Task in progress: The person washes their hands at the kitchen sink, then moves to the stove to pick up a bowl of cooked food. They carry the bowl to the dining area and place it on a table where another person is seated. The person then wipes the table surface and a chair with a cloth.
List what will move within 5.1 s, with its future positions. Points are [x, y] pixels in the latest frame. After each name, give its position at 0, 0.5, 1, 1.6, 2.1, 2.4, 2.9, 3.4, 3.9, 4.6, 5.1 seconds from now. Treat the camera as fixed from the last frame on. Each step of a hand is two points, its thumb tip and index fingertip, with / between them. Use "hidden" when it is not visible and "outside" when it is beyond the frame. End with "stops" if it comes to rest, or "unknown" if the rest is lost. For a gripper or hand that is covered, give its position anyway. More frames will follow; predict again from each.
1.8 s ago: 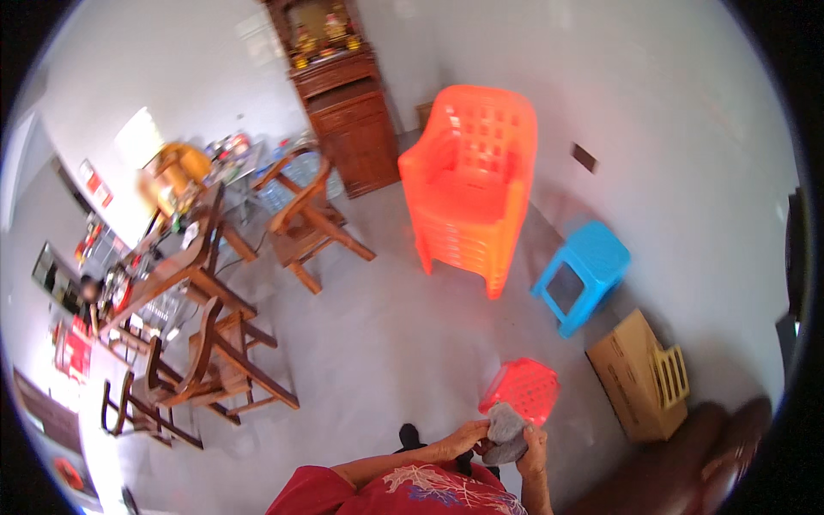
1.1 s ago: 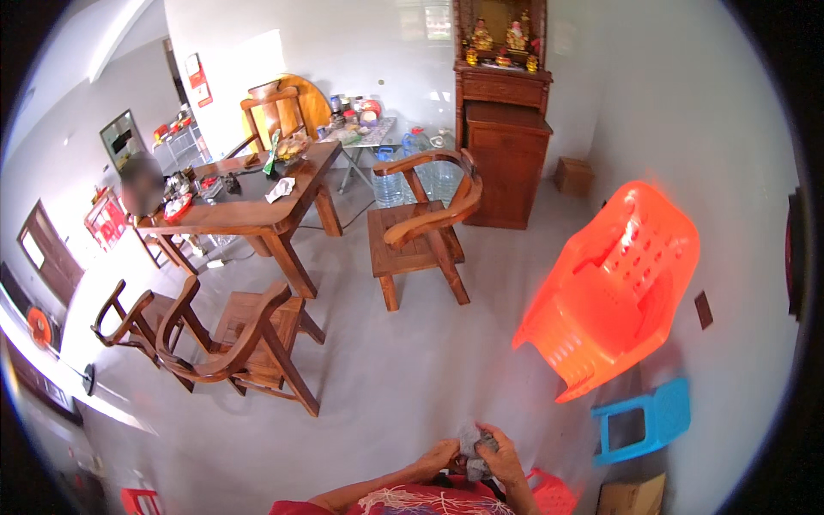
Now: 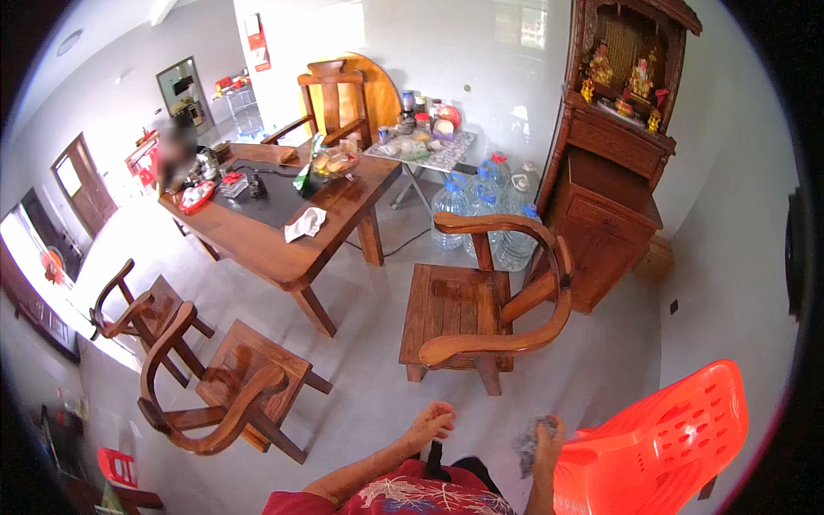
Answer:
grey cleaning cloth: [533, 445] [592, 326] [577, 337] [593, 265] [559, 249] [556, 245] [603, 295] [620, 306] [572, 294] [452, 377] [481, 376]
wooden armchair with curved back: [474, 306] [474, 306] [474, 316] [473, 328] [476, 324] [475, 327] [500, 350] [507, 360] [505, 357] [531, 344] [531, 344]
left hand: [451, 417]/[451, 410] [417, 371]/[406, 378] [423, 366]/[422, 383] [407, 369]/[414, 383] [411, 372]/[417, 385] [414, 379]/[415, 392] [433, 386]/[432, 393] [453, 385]/[449, 398] [461, 383]/[464, 395] [331, 382]/[339, 391] [327, 363]/[335, 369]
right hand: [542, 427]/[551, 418] [598, 310]/[607, 308] [569, 316]/[572, 317] [592, 256]/[594, 257] [548, 239]/[554, 247] [545, 235]/[551, 242] [592, 282]/[599, 292] [580, 299]/[589, 299] [559, 296]/[569, 285] [451, 382]/[447, 367] [482, 377]/[482, 371]

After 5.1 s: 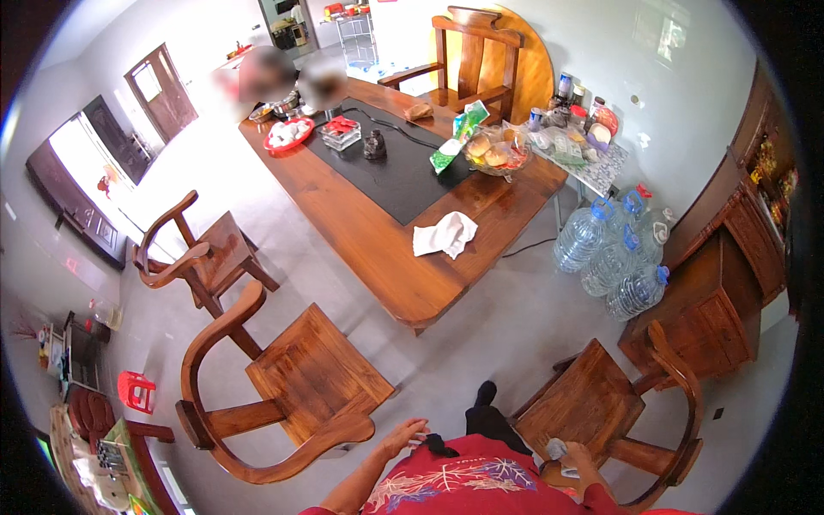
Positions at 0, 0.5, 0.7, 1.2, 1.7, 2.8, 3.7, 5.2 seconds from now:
grey cleaning cloth: [560, 454] [582, 376] [584, 362] [594, 342] [567, 189] [540, 189] [518, 204] [415, 213]
green tea bag: [457, 138] [457, 138] [457, 138] [457, 138] [457, 138] [413, 147] [376, 230] [362, 236]
left hand: [423, 422]/[426, 423] [498, 330]/[496, 332] [523, 302]/[520, 307] [515, 238]/[517, 248] [467, 181]/[452, 195] [411, 157]/[409, 159] [375, 247]/[370, 250] [399, 252]/[402, 256]
right hand: [561, 458]/[563, 449] [575, 372]/[583, 361] [579, 354]/[586, 347] [590, 344]/[590, 339] [563, 183]/[563, 187] [527, 174]/[520, 177] [521, 201]/[512, 202] [401, 209]/[407, 213]

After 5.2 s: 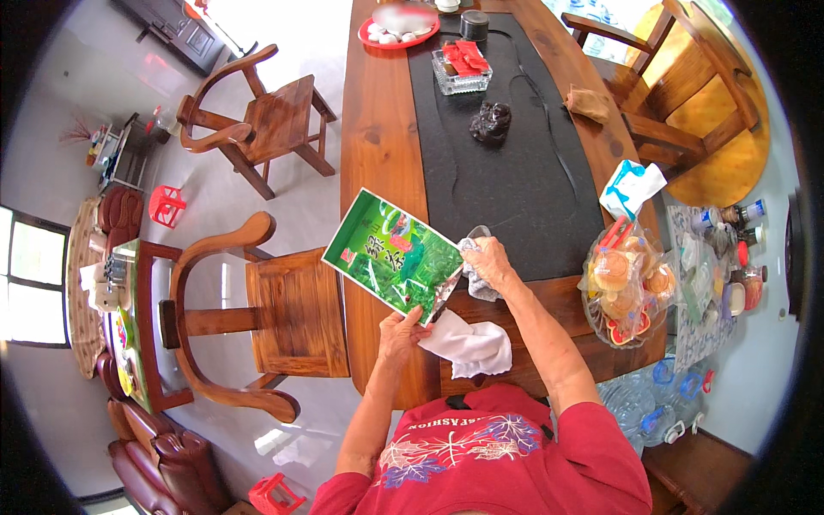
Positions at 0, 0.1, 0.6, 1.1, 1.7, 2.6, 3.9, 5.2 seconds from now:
grey cleaning cloth: [476, 267] [479, 266] [478, 263] [478, 261] [479, 261] [479, 262] [478, 275] [457, 218]
green tea bag: [393, 255] [396, 253] [394, 252] [394, 252] [396, 251] [395, 248] [403, 229] [414, 235]
left hand: [418, 308]/[420, 311] [415, 308]/[416, 311] [413, 307]/[414, 309] [409, 304]/[413, 307] [389, 302]/[398, 318] [399, 307]/[403, 312] [396, 290]/[404, 291] [399, 295]/[406, 299]
right hand: [463, 251]/[470, 256] [465, 251]/[473, 255] [466, 248]/[472, 252] [464, 250]/[470, 252] [464, 251]/[472, 254] [464, 251]/[475, 253] [463, 270]/[472, 269] [449, 244]/[454, 230]

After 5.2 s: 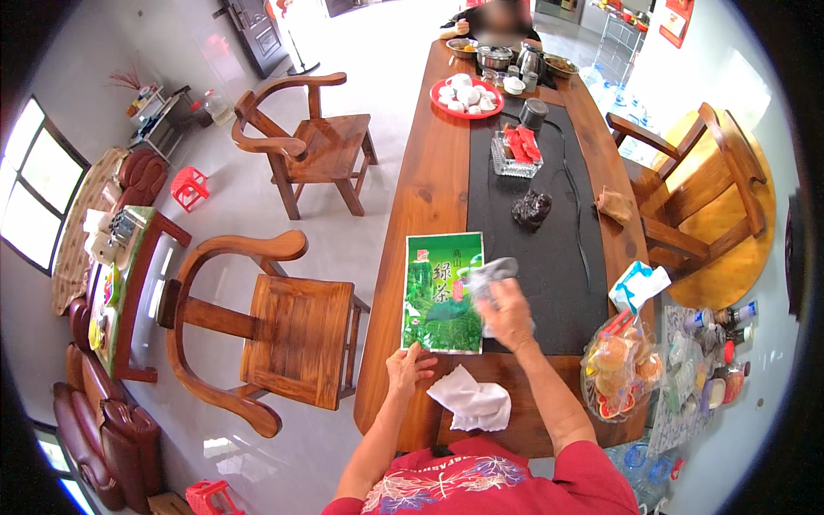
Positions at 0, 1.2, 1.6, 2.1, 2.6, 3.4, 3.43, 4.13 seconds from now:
grey cleaning cloth: [491, 286] [482, 229] [463, 290] [489, 236] [402, 329] [435, 243] [438, 242] [436, 332]
green tea bag: [443, 292] [443, 296] [443, 296] [446, 296] [446, 292] [451, 302] [452, 306] [455, 291]
right hand: [479, 307]/[485, 296] [472, 245]/[474, 233] [458, 304]/[458, 286] [477, 242]/[481, 230] [408, 338]/[398, 331] [441, 249]/[436, 241] [445, 246]/[440, 239] [441, 347]/[434, 333]

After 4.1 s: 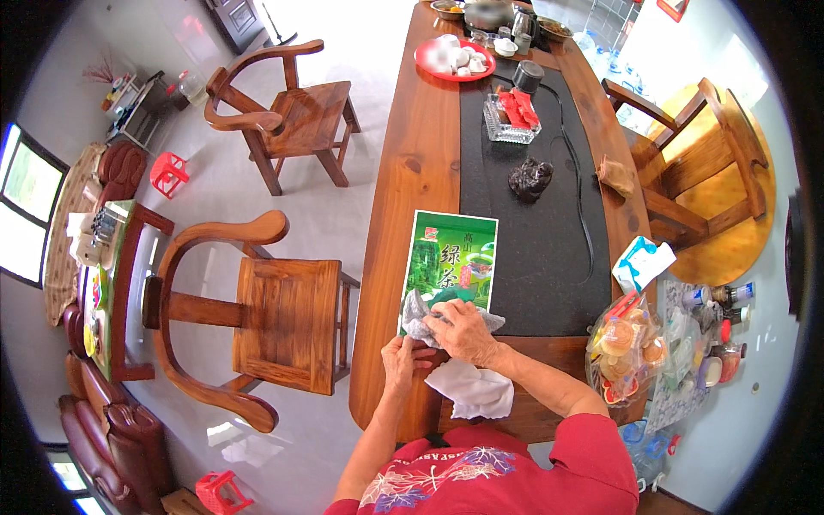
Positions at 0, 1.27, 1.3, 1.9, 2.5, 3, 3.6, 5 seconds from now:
grey cleaning cloth: [431, 318] [490, 241] [487, 241] [420, 308] [440, 251] [534, 270] [530, 280] [424, 273]
green tea bag: [449, 270] [448, 278] [446, 277] [448, 269] [448, 278] [449, 276] [440, 230] [471, 292]
left hand: [412, 333]/[419, 340] [413, 331]/[421, 340] [413, 331]/[420, 340] [412, 333]/[420, 337] [413, 334]/[418, 341] [413, 329]/[415, 338] [400, 291]/[400, 292] [421, 327]/[416, 303]
right hand: [438, 333]/[429, 319] [489, 246]/[491, 234] [489, 247]/[492, 235] [422, 323]/[413, 311] [439, 262]/[440, 255] [526, 275]/[534, 265] [522, 285]/[532, 275] [422, 285]/[422, 271]

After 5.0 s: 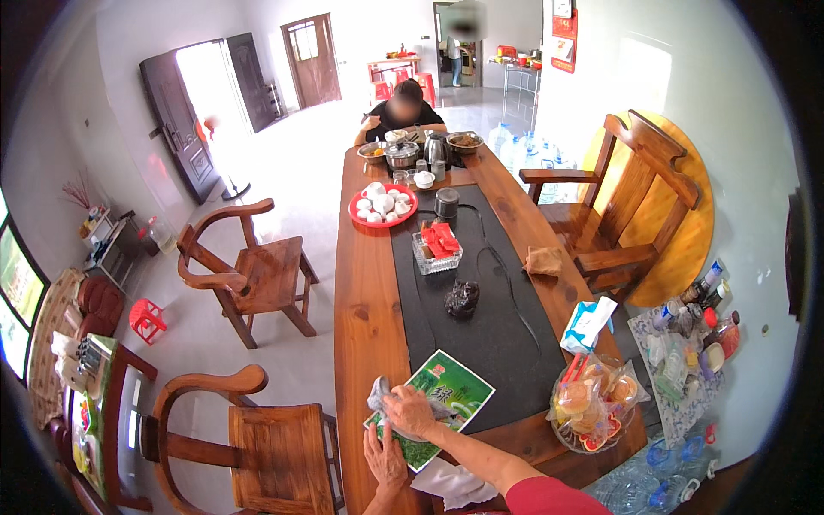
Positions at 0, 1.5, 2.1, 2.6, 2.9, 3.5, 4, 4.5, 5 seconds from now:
grey cleaning cloth: [389, 400] [493, 376] [425, 432] [403, 403] [424, 371] [437, 360] [379, 399] [513, 352] [479, 403]
left hand: [398, 444]/[388, 426] [415, 446]/[398, 426] [431, 455]/[400, 426] [431, 454]/[406, 428] [429, 455]/[408, 430] [430, 462]/[415, 441] [438, 466]/[428, 444] [435, 461]/[425, 443] [428, 451]/[419, 448]
right hand: [389, 410]/[387, 399] [494, 391]/[490, 376] [447, 442]/[431, 444] [411, 422]/[404, 406] [425, 385]/[422, 375] [445, 372]/[438, 356] [385, 409]/[377, 401] [509, 355]/[511, 347] [479, 416]/[477, 406]

